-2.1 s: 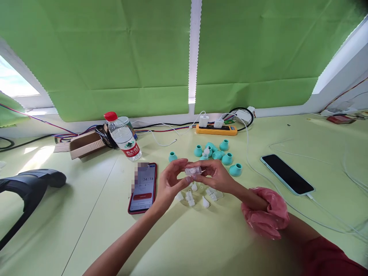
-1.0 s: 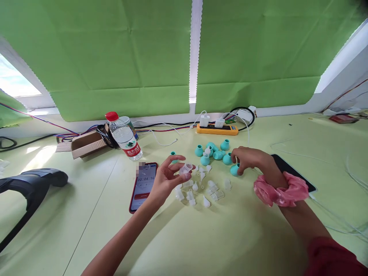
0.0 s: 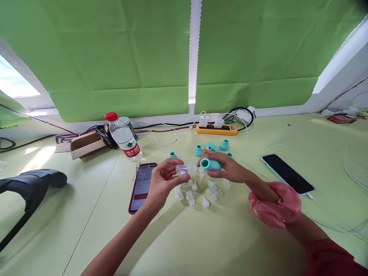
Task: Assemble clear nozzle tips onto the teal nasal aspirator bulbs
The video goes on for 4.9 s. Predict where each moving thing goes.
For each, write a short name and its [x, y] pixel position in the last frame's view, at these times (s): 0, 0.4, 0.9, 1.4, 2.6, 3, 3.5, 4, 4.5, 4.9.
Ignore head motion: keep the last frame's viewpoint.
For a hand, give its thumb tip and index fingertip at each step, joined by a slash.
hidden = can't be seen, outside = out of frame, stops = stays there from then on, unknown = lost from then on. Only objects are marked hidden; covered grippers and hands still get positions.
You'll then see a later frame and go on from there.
teal aspirator bulb: [211, 165] [210, 177] [206, 181] [207, 182] [220, 161] [221, 160] [221, 167] [223, 179] [220, 181] [178, 164]
clear plastic connector tube: [186, 170] [191, 175] [190, 181] [191, 183] [205, 157] [205, 156] [203, 164] [202, 176] [201, 181] [168, 159]
translucent nozzle tip: hidden hidden hidden hidden [188, 176] [187, 171] [186, 159] [192, 174] [193, 179] [161, 154]
left hand: [190, 178]/[182, 166] [197, 188]/[192, 172] [195, 190]/[193, 176] [196, 191]/[198, 179] [187, 181]/[188, 175] [194, 172]/[197, 173] [189, 168]/[187, 157] [196, 180]/[196, 176] [197, 186]/[196, 185] [168, 162]/[168, 154]
right hand: [207, 174]/[201, 169] [204, 178]/[199, 176] [205, 181]/[198, 178] [198, 191]/[197, 188] [205, 167]/[209, 162] [207, 165]/[208, 160] [209, 172]/[209, 167] [211, 184]/[210, 179] [208, 189]/[207, 182] [200, 176]/[195, 155]

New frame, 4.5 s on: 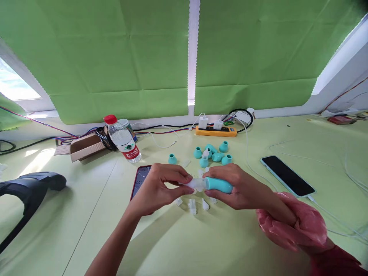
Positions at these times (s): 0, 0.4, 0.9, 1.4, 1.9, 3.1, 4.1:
teal aspirator bulb: [219, 185] [175, 169] [163, 168] [164, 167] stops
clear plastic connector tube: [200, 184] [166, 162] [161, 162] stops
translucent nozzle tip: [190, 183] [158, 159] stops
small clear valve plug: hidden hidden hidden hidden hidden [180, 159] [195, 178]
left hand: [195, 190]/[194, 189] [166, 165]/[166, 157] [162, 161]/[164, 158] [182, 165]/[185, 164] [184, 172]/[188, 171] [181, 159]/[180, 154] [196, 185]/[197, 175]
right hand: [206, 193]/[205, 186] [199, 179]/[194, 159] [207, 197]/[192, 189] [211, 192]/[201, 183] [205, 179]/[205, 179] [190, 170]/[182, 164] [211, 190]/[208, 174]

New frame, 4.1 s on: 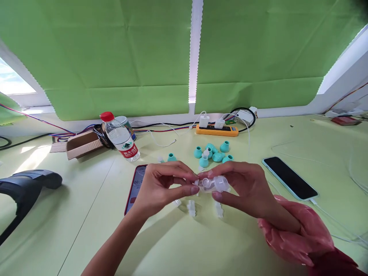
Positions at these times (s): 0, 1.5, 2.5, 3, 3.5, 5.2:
teal aspirator bulb: [227, 159] [227, 159] [226, 163] [231, 154] [225, 182] [170, 186]
clear plastic connector tube: [215, 184] [215, 199] [190, 179] [190, 180] [198, 183] [178, 161]
small clear valve plug: [196, 183] [201, 193] hidden hidden hidden hidden
left hand: [197, 191]/[198, 180] [205, 203]/[209, 188] [196, 195]/[194, 172] [196, 195]/[193, 173] [203, 192]/[204, 180] [180, 165]/[183, 162]
right hand: [212, 197]/[211, 180] [214, 205]/[214, 195] [223, 163]/[218, 154] [230, 164]/[229, 149] [216, 182]/[214, 177] [199, 187]/[203, 192]

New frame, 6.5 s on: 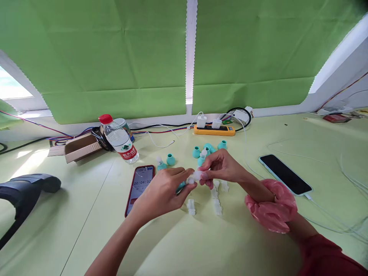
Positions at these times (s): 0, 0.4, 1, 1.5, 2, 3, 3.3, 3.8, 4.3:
teal aspirator bulb: [181, 186] [190, 175] [221, 168] [220, 163] stops
clear plastic connector tube: [191, 179] [200, 169] [224, 161] stops
translucent nozzle tip: [200, 176] [206, 166] [226, 157] stops
translucent nozzle tip: hidden hidden [202, 174] [202, 174] [201, 175] [201, 162] [201, 167] [208, 177] hidden
left hand: [195, 185]/[197, 177] [204, 175]/[204, 160] [177, 183]/[181, 181] [183, 177]/[184, 175] [184, 183]/[188, 180] [192, 179]/[194, 173] [191, 181]/[191, 179] [183, 169]/[187, 169] [187, 166]/[188, 163]
right hand: [203, 181]/[207, 178] [207, 168]/[213, 165] [225, 155]/[227, 157] [209, 178]/[206, 175] [206, 176]/[201, 175] [202, 165]/[198, 164] [204, 170]/[201, 168] [211, 179]/[204, 176] [224, 202]/[214, 203]

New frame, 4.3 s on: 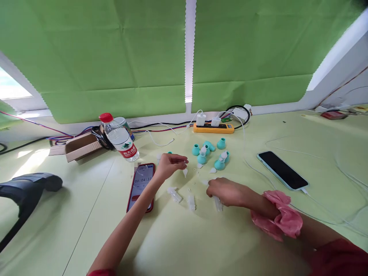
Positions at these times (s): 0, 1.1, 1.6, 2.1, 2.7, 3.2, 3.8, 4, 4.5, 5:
clear plastic connector tube: [218, 203] [198, 162] [202, 172] [197, 181] [199, 183] [204, 182] [183, 171] [179, 168] [178, 171] [186, 176]
small clear valve plug: [186, 163] [181, 169] [187, 178] [191, 181] [196, 184] [200, 183] hidden hidden hidden hidden
left hand: [187, 163]/[188, 160] [185, 175]/[181, 165] [184, 186]/[191, 175] [189, 191]/[194, 186] [182, 191]/[191, 186] [183, 196]/[206, 186] [190, 175]/[198, 168] [186, 174]/[191, 165] [195, 185]/[192, 168] [198, 189]/[195, 163]
right hand: [223, 198]/[214, 198] [194, 173]/[189, 149] [200, 196]/[203, 158] [196, 211]/[195, 161] [199, 215]/[199, 163] [203, 215]/[205, 162] [190, 190]/[190, 153] [211, 157]/[211, 132] [231, 156]/[225, 148] [229, 147]/[238, 146]

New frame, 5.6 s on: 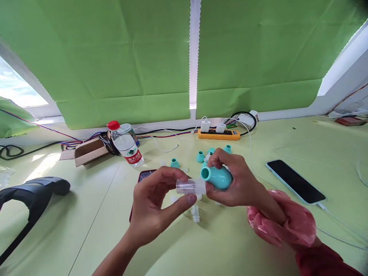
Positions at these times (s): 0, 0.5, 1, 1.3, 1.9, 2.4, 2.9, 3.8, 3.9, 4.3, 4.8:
teal aspirator bulb: [217, 177] [210, 188] [205, 183] [206, 168] [220, 164] [221, 183] [220, 183] [219, 185] [221, 182] [223, 186] [228, 186]
clear plastic connector tube: [190, 187] [190, 186] [189, 183] [192, 162] [208, 159] [200, 179] [198, 180] [200, 179] [201, 177] [202, 182] [209, 190]
translucent nozzle tip: hidden hidden hidden [187, 181] [191, 178] [186, 179] [185, 181] [188, 179] [189, 178] [191, 181] [200, 194]
left hand: [197, 198]/[188, 181] [193, 191]/[193, 179] [191, 189]/[194, 181] [178, 174]/[177, 149] [189, 184]/[193, 187] [187, 189]/[189, 176] [180, 188]/[186, 183] [183, 179]/[176, 177] [185, 179]/[179, 178] [191, 188]/[190, 182] [195, 203]/[203, 205]
right hand: [209, 184]/[217, 175] [205, 182]/[207, 186] [200, 191]/[205, 192] [194, 175]/[198, 175] [206, 168]/[206, 165] [206, 186]/[200, 179] [207, 185]/[199, 179] [205, 187]/[198, 177] [206, 185]/[199, 174] [209, 188]/[200, 177] [213, 201]/[204, 191]

